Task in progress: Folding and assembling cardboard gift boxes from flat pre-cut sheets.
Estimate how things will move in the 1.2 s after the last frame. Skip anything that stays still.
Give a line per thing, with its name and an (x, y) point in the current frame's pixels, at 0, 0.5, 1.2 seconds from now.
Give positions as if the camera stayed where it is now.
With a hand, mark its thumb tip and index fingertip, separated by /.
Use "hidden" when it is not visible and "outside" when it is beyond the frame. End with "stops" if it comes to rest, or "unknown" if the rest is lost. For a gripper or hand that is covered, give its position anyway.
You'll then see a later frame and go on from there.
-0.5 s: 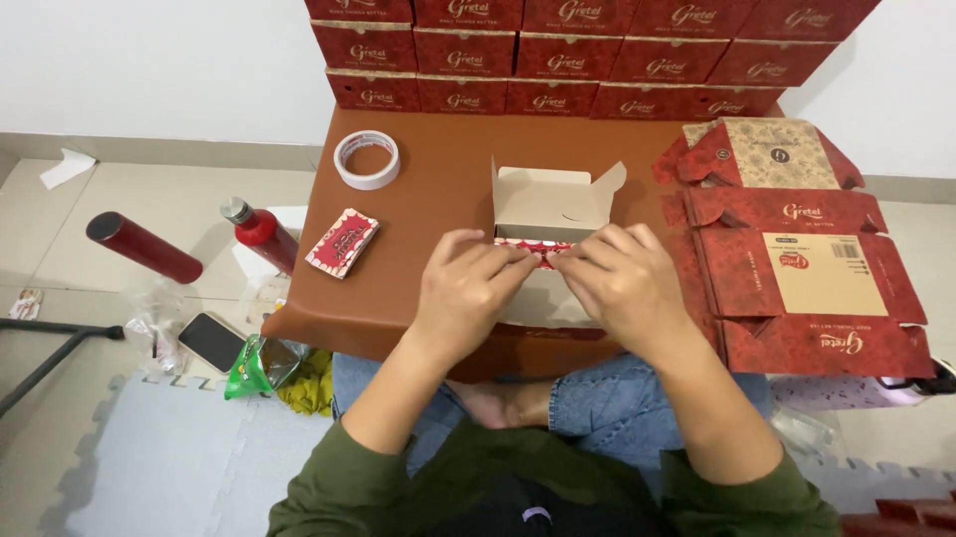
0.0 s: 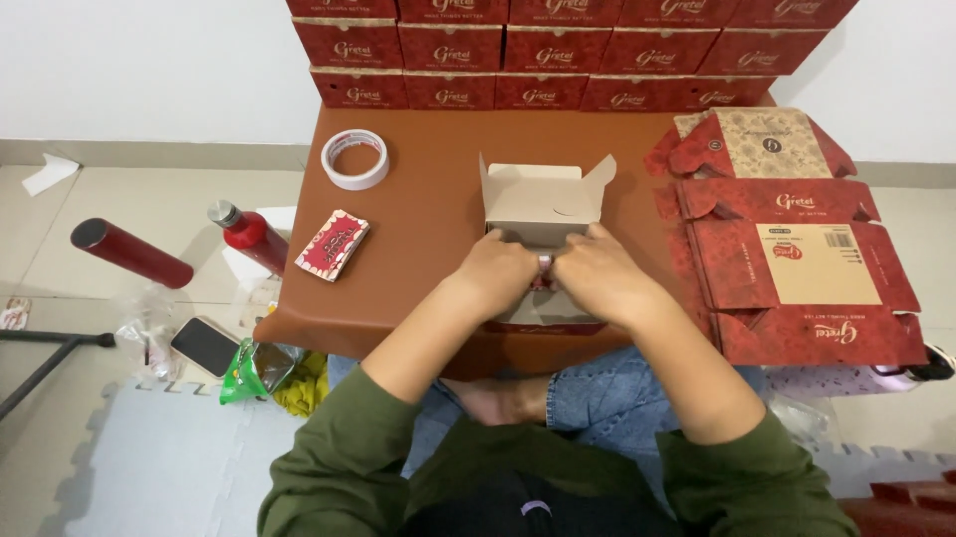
red cardboard gift box with patterned lid: (544, 257) (546, 264) (553, 280)
left hand: (519, 272)/(518, 284) (474, 167)/(467, 136) (479, 277)/(477, 225)
right hand: (559, 275)/(565, 282) (613, 182)/(621, 151) (603, 282)/(617, 227)

